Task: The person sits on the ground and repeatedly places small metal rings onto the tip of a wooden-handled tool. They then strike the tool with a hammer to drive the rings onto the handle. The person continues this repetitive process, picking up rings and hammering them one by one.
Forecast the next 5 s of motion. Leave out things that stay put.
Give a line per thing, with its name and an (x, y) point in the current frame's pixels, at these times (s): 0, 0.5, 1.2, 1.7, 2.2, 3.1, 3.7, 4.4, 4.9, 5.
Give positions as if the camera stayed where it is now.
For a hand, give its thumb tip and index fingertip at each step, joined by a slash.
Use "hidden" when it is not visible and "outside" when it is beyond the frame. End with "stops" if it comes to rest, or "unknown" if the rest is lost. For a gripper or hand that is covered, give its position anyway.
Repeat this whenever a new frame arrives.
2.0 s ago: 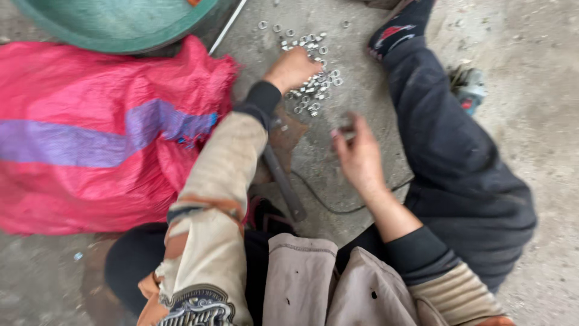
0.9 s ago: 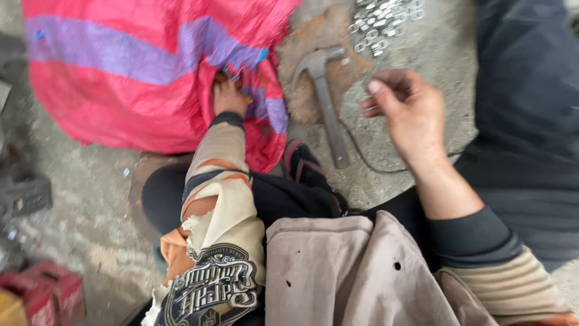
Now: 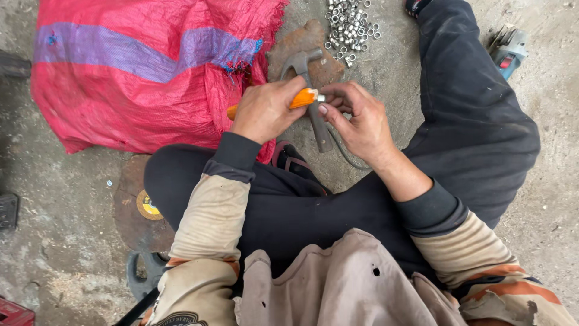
claw hammer: (314, 112) (314, 112) (314, 112) (328, 73) (319, 42) (297, 57) (292, 49) (278, 70) (323, 91) (333, 95)
orange wooden handle: (276, 103) (276, 108) (276, 64) (269, 36) (314, 18) (320, 20) (324, 18) (324, 26) (302, 8) (301, 14)
small metal ring: (321, 98) (322, 98) (269, 48) (238, 24) (294, 18) hidden hidden hidden outside outside
left hand: (306, 110)/(297, 91) (305, 114)/(299, 96) (291, 62)/(280, 59) (265, 18)/(257, 31) (309, 24)/(304, 27) (314, 26)/(307, 14) (315, 31)/(308, 11) (313, 32)/(305, 22) (301, 13)/(272, 2) (294, 2)/outside
right hand: (321, 108)/(323, 93) (324, 106)/(324, 93) (315, 93)/(326, 82) (324, 95)/(337, 85) (340, 77)/(355, 72) (320, 73)/(346, 75) (318, 64)/(348, 65) (307, 76)/(339, 72) (331, 83)/(349, 76) (340, 85)/(350, 101)

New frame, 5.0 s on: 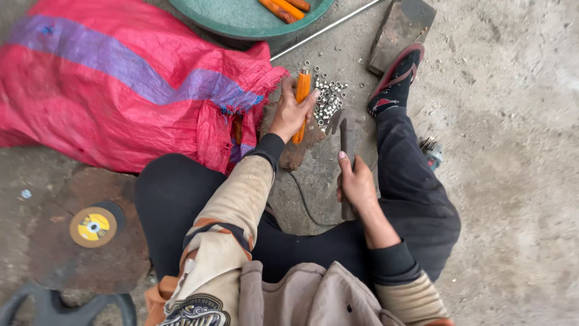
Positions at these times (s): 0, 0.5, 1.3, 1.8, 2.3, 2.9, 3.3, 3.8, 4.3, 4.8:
claw hammer: (346, 154) (347, 152) (318, 129) (338, 141) (313, 157) (302, 153) (295, 166) stops
orange wooden handle: (301, 104) (301, 97) (303, 116) (297, 101) (313, 109) (264, 80) (252, 60) (236, 32) stops
orange wooden handle: hidden hidden hidden hidden hidden hidden hidden hidden (206, 156) (248, 100)
small metal ring: (305, 72) (306, 88) (301, 89) (297, 89) (351, 59) (280, 42) (283, 36) (288, 28) (292, 20) (292, 20)
left hand: (315, 95)/(301, 89) (321, 96)/(311, 99) (313, 122)/(309, 107) (311, 102)/(303, 92) (330, 86)/(321, 80) (265, 60)/(270, 66) (232, 108)/(218, 121) (246, 154)/(244, 153) (216, 164)/(214, 162) (223, 89)/(258, 101)
right hand: (340, 153)/(341, 167) (340, 152)/(344, 164) (317, 142)/(338, 146) (332, 148)/(340, 153) (301, 156)/(313, 154) (303, 164)/(313, 154) (298, 171)/(310, 168) (323, 175)/(325, 174) (319, 171)/(315, 159) (323, 154)/(331, 151)

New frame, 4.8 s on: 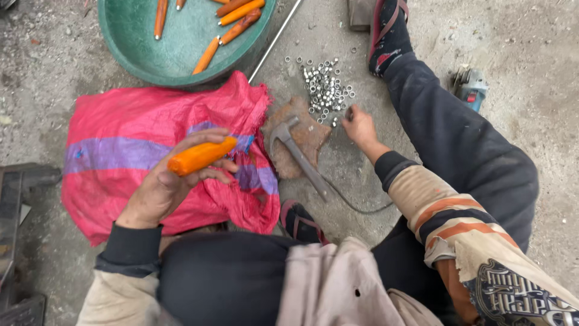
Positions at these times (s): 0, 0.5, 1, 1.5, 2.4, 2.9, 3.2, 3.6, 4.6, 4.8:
claw hammer: (300, 158) (300, 158) (300, 158) (300, 158) (319, 109) (304, 133) (307, 133) (320, 121) (315, 132) (312, 121)
orange wooden handle: (202, 156) (279, 155) (307, 152) (305, 154) (276, 108) (297, 104) (299, 102) (301, 100) hidden hidden
small metal ring: (348, 114) (345, 97) (327, 128) (320, 145) (273, 101) hidden hidden hidden hidden hidden
left hand: (160, 177)/(222, 139) (255, 161)/(290, 134) (312, 168)/(309, 131) (312, 168)/(310, 139) (287, 99)/(285, 107) (305, 101)/(295, 93) (303, 105)/(295, 90) (310, 97)/(309, 95) (312, 100)/(304, 85) (311, 93)/(304, 90)
right hand: (342, 119)/(349, 112) (353, 98)/(347, 86) (335, 131)/(325, 119) (326, 152)/(323, 138) (323, 130)/(331, 132) (315, 150)/(334, 140) (319, 150)/(334, 134) (324, 140)/(345, 132) (322, 144)/(344, 136) (327, 143)/(350, 136)

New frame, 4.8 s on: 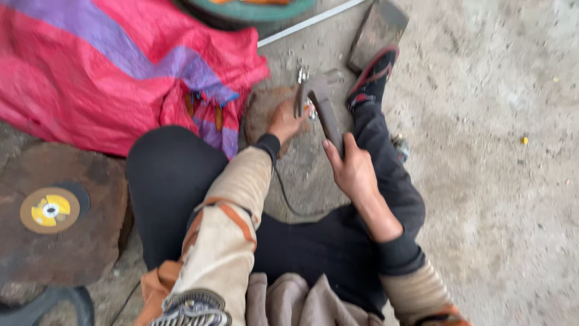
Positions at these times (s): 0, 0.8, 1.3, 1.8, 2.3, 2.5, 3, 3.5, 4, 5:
claw hammer: (329, 122) (320, 134) (348, 146) (350, 129) (331, 119) (337, 122) (349, 149) (327, 152) (301, 139) (299, 152)
orange wooden handle: hidden hidden (312, 108) (301, 107) (302, 100) (303, 107) (304, 111) (323, 105) (269, 83) hidden
small metal ring: hidden hidden (321, 72) (304, 103) (306, 103) (306, 102) (316, 87) (329, 65) (244, 58) hidden
left hand: (310, 108)/(303, 103) (303, 109)/(305, 95) (325, 86)/(316, 83) (309, 108)/(309, 105) (308, 110)/(304, 106) (310, 113)/(303, 109) (320, 99)/(307, 91) (323, 81)/(327, 84) (258, 70)/(265, 76) (191, 145)/(184, 148)
right hand: (328, 146)/(344, 150) (315, 149)/(330, 152) (342, 151)/(340, 163) (342, 150)/(350, 155) (326, 143)/(343, 149) (331, 145)/(348, 149) (341, 149)/(340, 161) (319, 155)/(321, 163) (293, 156)/(305, 154) (319, 141)/(323, 139)

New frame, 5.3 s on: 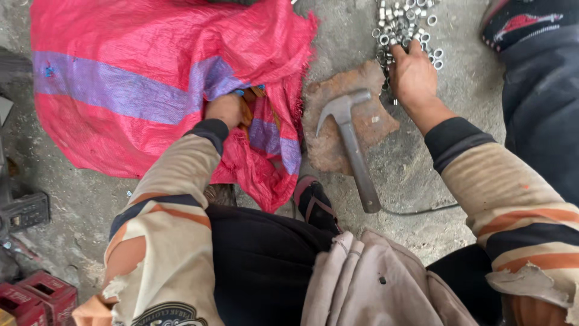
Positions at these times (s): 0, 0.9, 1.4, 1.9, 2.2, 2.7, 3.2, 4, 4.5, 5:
claw hammer: (353, 148) (353, 148) (353, 148) (353, 148) (353, 148) (353, 148) (353, 148) (353, 148) (401, 144) (406, 203)
orange-brown wooden handle: hidden (266, 105) (279, 171) (267, 165) (261, 163) (254, 160) stops
orange wooden handle: hidden hidden hidden hidden hidden (278, 119) (357, 165) (332, 160) (310, 92) (359, 89)
small metal ring: hidden hidden (396, 190) (386, 151) (381, 135) (396, 138) (436, 174) (346, 133) (306, 75) hidden
left hand: (240, 99)/(239, 96) (289, 73)/(294, 55) (264, 85)/(256, 82) (265, 103)/(261, 101) (276, 100)/(269, 101) (263, 144)/(273, 127) (356, 188)/(349, 160) (354, 177)/(339, 143) (335, 90)/(326, 86) (383, 90)/(371, 73)
right hand: (394, 67)/(396, 52) (446, 40)/(443, 40) (399, 200)/(401, 180) (387, 161)/(386, 143) (384, 146)/(383, 131) (400, 147)/(398, 128) (436, 190)/(436, 162) (390, 153)/(402, 123) (394, 145)/(402, 138) (401, 204)/(438, 198)

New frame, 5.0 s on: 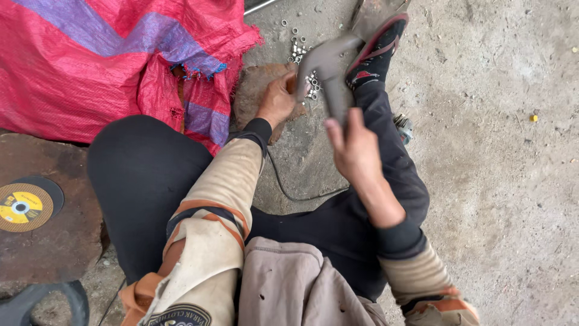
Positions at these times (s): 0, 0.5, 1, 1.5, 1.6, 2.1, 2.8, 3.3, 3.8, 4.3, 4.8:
claw hammer: (337, 101) (332, 102) (332, 107) (333, 105) (326, 110) (323, 113) (347, 130) (362, 97) (345, 89) (343, 131) (332, 137)
orange wooden handle: (292, 85) (294, 85) hidden hidden hidden hidden (300, 71) (296, 84) (296, 79) (294, 88) (314, 75)
small metal ring: hidden hidden hidden hidden hidden hidden (304, 47) (301, 78) (301, 75) (302, 53) (320, 23)
left hand: (307, 88)/(301, 78) (309, 93)/(306, 72) (312, 95)/(310, 78) (313, 96)/(309, 77) (312, 96)/(307, 79) (306, 92)/(302, 77) (321, 62)/(309, 65) (307, 88)/(308, 77) (308, 91)/(308, 77) (314, 73)/(300, 62) (328, 42)/(333, 48)
right hand: (328, 118)/(346, 119) (325, 118)/(343, 119) (326, 121)/(345, 122) (326, 120)/(346, 122) (320, 123)/(341, 126) (316, 124)/(332, 128) (343, 130)/(351, 128) (352, 124)/(360, 127) (337, 115)/(352, 125) (337, 130)/(337, 144) (328, 134)/(331, 140)

